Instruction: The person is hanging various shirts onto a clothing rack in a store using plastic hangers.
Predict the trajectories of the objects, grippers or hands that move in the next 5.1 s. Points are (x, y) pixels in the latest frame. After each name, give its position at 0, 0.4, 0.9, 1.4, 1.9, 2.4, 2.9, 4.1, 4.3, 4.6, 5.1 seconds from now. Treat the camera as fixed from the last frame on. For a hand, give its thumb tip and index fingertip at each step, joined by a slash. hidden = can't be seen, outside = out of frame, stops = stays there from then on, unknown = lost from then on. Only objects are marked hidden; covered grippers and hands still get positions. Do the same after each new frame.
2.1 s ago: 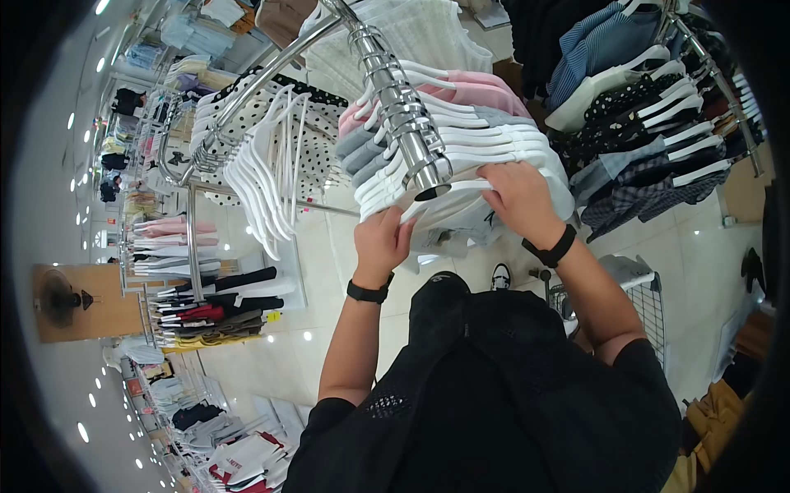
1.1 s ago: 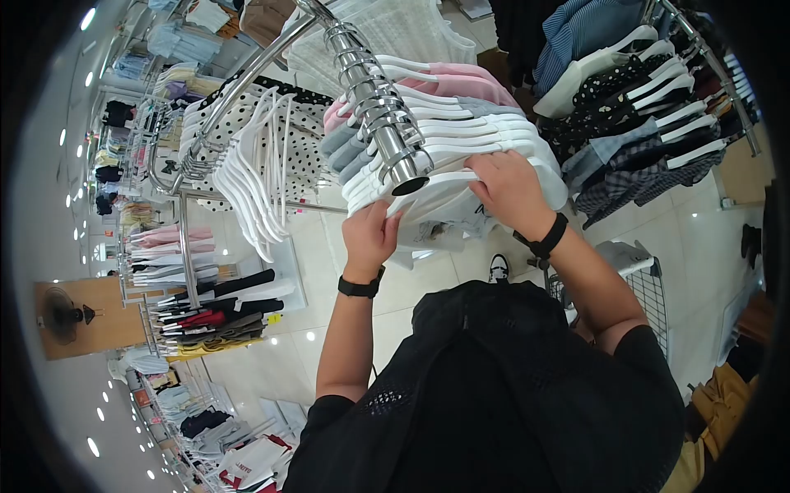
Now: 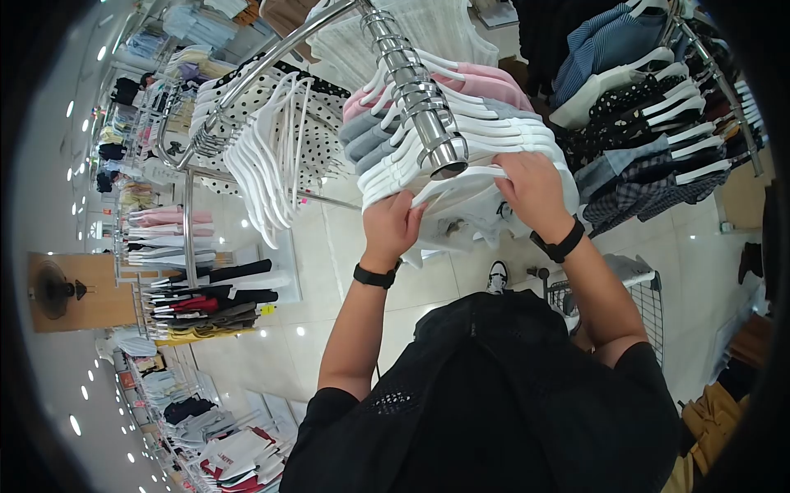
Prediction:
white plastic hanger: (463, 174) (459, 172) (451, 159) stops
white printed T-shirt: hidden hidden hidden (604, 308) (604, 308) (604, 308) (612, 293) outside outside (385, 484) (438, 486)
pile of brown shirts: hidden hidden (567, 378) (534, 393) (521, 387) (535, 366) (552, 363) stops
left hand: (422, 200)/(411, 204) (421, 203)/(409, 204) (402, 299)/(401, 293) (414, 394)/(412, 390) (435, 405)/(438, 404) (445, 381)/(448, 381) (427, 371)/(429, 373) (473, 405)/(480, 401) (446, 445)/(453, 431) (387, 451)/(393, 443) (412, 478)/(418, 475)
right hand: (499, 176)/(501, 163) (498, 175)/(499, 163) (593, 242)/(598, 233) (543, 373)/(565, 354) (542, 372)/(560, 354) (573, 346)/(578, 341) (623, 281)/(631, 276) outside outside outside (481, 473)/(482, 462)

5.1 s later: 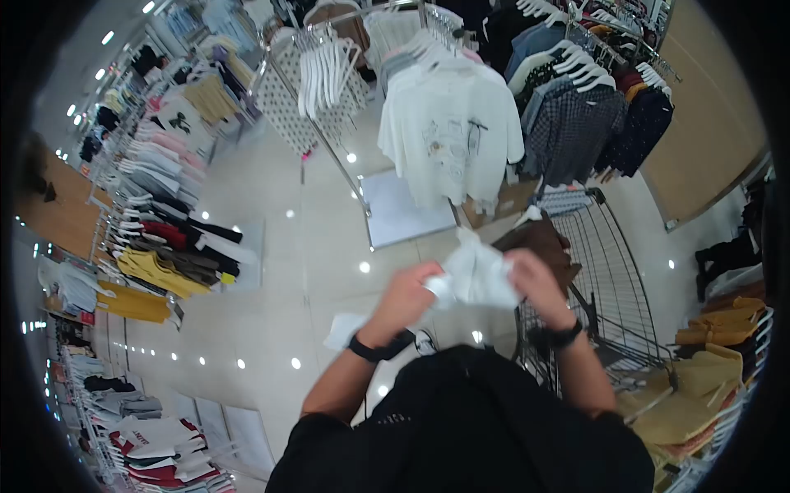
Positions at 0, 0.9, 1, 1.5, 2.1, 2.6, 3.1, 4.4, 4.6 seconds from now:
white printed T-shirt: (472, 277) (443, 309) (427, 308) (345, 306) (330, 266) (332, 212) (333, 208) (291, 221) (309, 220)
white plastic hanger: hidden hidden hidden hidden hidden (343, 54) (349, 48) (366, 150) (383, 145)
left hand: (433, 287)/(441, 279) (422, 323)/(425, 315) (407, 325)/(416, 317) (360, 311)/(366, 310) (325, 266)/(333, 260) (324, 213)/(332, 215) (327, 210)/(332, 211) (297, 201)/(308, 204) (320, 200)/(332, 205)
right hand: (511, 272)/(507, 259) (451, 271)/(441, 265) (397, 291)/(378, 271) (212, 419)/(142, 396) (354, 178)/(358, 188) (343, 76)/(345, 80) (345, 62)/(346, 67) (370, 136)/(363, 136) (415, 139)/(378, 153)

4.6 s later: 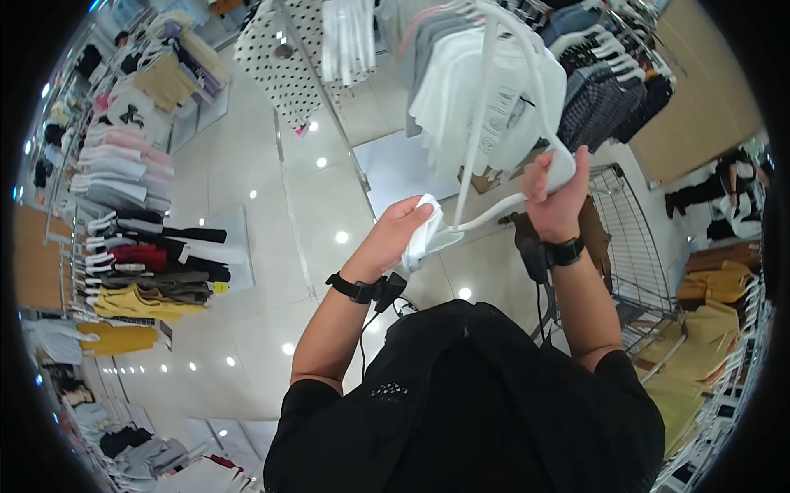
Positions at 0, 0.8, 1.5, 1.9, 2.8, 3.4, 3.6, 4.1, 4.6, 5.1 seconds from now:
white printed T-shirt: (426, 234) (541, 277) (552, 267) (500, 221) (464, 257) (484, 184) (511, 113) (519, 85) (514, 76) (518, 88)
white plastic hanger: (533, 142) (592, 283) (572, 250) (531, 181) (466, 238) (498, 157) (527, 76) (521, 57) (517, 49) (525, 49)
left hand: (428, 203)/(440, 207) (555, 193)/(548, 213) (539, 258)/(537, 249) (491, 194)/(489, 186) (439, 256)/(437, 256) (468, 158)/(460, 157) (499, 77)/(492, 74) (497, 60)/(491, 56) (494, 51)/(491, 45) (491, 73)/(485, 53)
right hand: (583, 147)/(543, 156) (599, 275)/(593, 282) (573, 242)/(570, 249) (552, 206)/(555, 193) (477, 241)/(483, 240) (515, 175)/(516, 175) (541, 99)/(545, 100) (535, 65)/(537, 68) (528, 47)/(530, 52) (551, 73)/(559, 63)

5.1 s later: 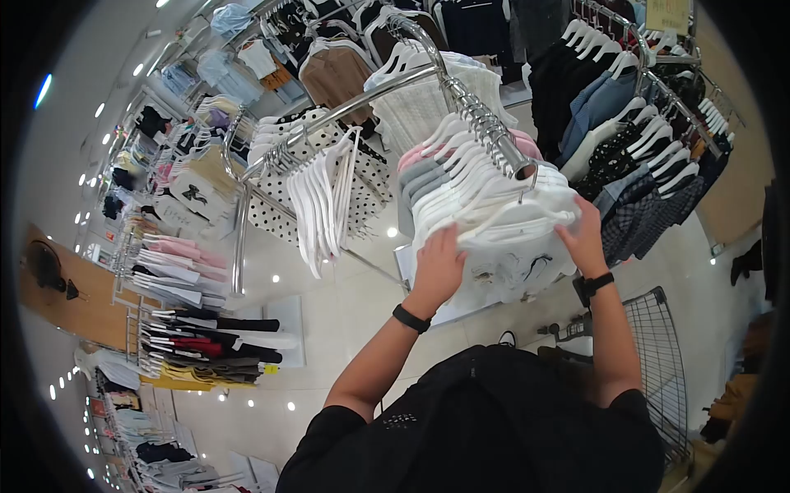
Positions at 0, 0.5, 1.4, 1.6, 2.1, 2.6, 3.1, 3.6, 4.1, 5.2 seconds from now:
wire shopping cart: (652, 357) (652, 357) (630, 389) (626, 379) (621, 378) (601, 388) (585, 386) (559, 375) (560, 387) (549, 397)
pile of brown shirts: (580, 387) (580, 387) (580, 387) (580, 387) (538, 390) (496, 400) (480, 387) (465, 377) stops
left hand: (466, 255)/(458, 229) (396, 421)/(395, 421) (455, 437)/(456, 434) (438, 446)/(440, 445) (396, 457)/(399, 456) (354, 464)/(356, 463) (373, 431)/(377, 432) (365, 403)/(368, 405) (361, 390)/(364, 389) (350, 369)/(353, 371)
right hand: (559, 224)/(573, 203) (580, 413)/(609, 399) (577, 429)/(585, 424) (574, 429)/(581, 427) (552, 435)/(557, 433) (518, 444)/(524, 438) (497, 432)/(504, 431) (475, 423)/(480, 425) (478, 421)/(490, 422) (462, 383)/(491, 370)

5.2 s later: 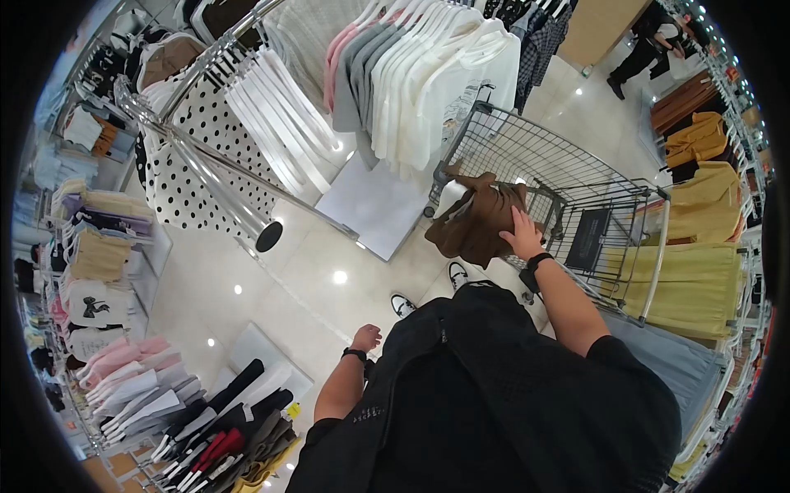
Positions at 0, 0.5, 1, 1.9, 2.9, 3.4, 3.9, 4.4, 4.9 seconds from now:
brown shirt: (481, 216) (494, 184) (457, 216) (439, 355) (470, 339) (546, 250) (556, 253) (539, 276) (458, 321)
left hand: (378, 325)/(380, 326) (417, 276)/(423, 281) (455, 234)/(451, 222) (415, 373)/(412, 333) (454, 372)/(452, 375) (490, 304)/(475, 309) (515, 282)/(492, 293) (521, 310)/(509, 316) (463, 318)/(451, 322)
right hand: (501, 232)/(514, 204) (487, 224)/(471, 213) (504, 238)/(488, 227) (448, 331)/(433, 336) (552, 275)/(548, 266) (609, 190)/(601, 183) (604, 190)/(597, 189) (562, 242)/(559, 239) (462, 290)/(453, 288)

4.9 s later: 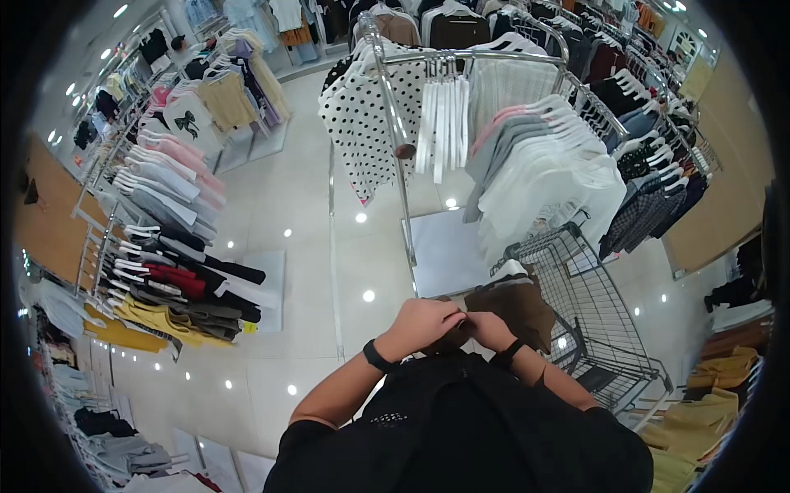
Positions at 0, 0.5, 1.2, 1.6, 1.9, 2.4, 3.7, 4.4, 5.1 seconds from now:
brown shirt: (449, 333) (430, 283) (404, 218) (413, 211) (416, 221) (387, 273) (530, 360) (490, 385) (380, 307)
white plastic hanger: hidden hidden (464, 108) (475, 102) (488, 106) (516, 181) (555, 371) (502, 378) (396, 277)
left hand: (460, 315)/(450, 315) (385, 286)/(381, 284) (408, 220)/(406, 231) (394, 204)/(394, 216) (396, 205)/(395, 218) (383, 249)/(381, 261) (506, 308)/(500, 312) (491, 380)/(488, 372) (362, 291)/(351, 289)
right hand: (468, 324)/(462, 318) (477, 276)/(475, 266) (465, 135)/(462, 136) (471, 130)/(470, 133) (489, 134)/(488, 137) (505, 239)/(509, 233) (574, 363)/(563, 371) (507, 370)/(506, 372) (419, 286)/(426, 286)

